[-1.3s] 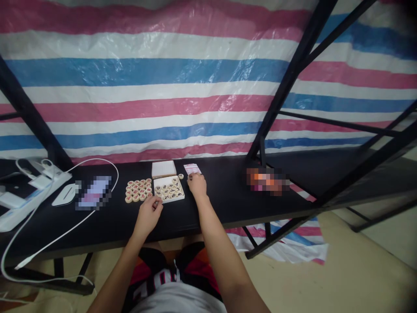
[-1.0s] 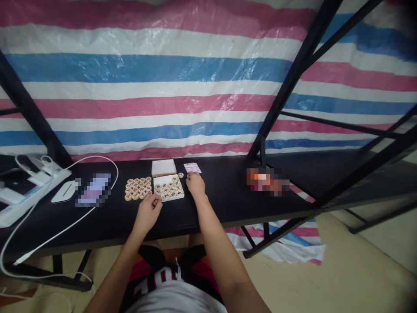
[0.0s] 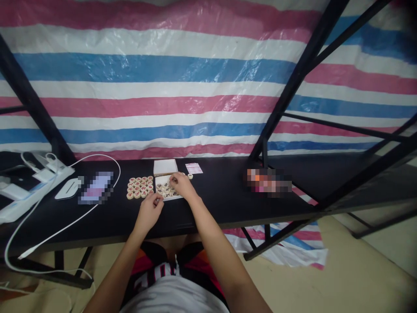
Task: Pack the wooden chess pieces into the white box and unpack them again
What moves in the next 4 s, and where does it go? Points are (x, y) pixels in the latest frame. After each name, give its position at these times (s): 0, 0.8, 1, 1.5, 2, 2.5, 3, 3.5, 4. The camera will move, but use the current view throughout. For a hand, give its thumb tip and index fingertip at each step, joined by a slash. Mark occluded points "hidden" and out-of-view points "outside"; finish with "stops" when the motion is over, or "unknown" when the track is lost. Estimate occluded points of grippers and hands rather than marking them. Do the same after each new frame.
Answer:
round wooden chess piece: (172, 182) (169, 183) (169, 183) (164, 183) (163, 183) (163, 182) (163, 182) (163, 182) hidden
round wooden chess piece: (190, 176) (190, 176) (190, 176) (190, 176) (190, 176) (190, 176) (191, 175) (191, 175) (165, 181)
right hand: (173, 181)/(170, 181) (170, 182)/(167, 182) (170, 182)/(168, 183) (165, 183)/(162, 182) (161, 188)/(158, 187) (169, 178)/(167, 178) (188, 179)/(182, 176) (191, 178)/(191, 176) (163, 182)/(163, 180)

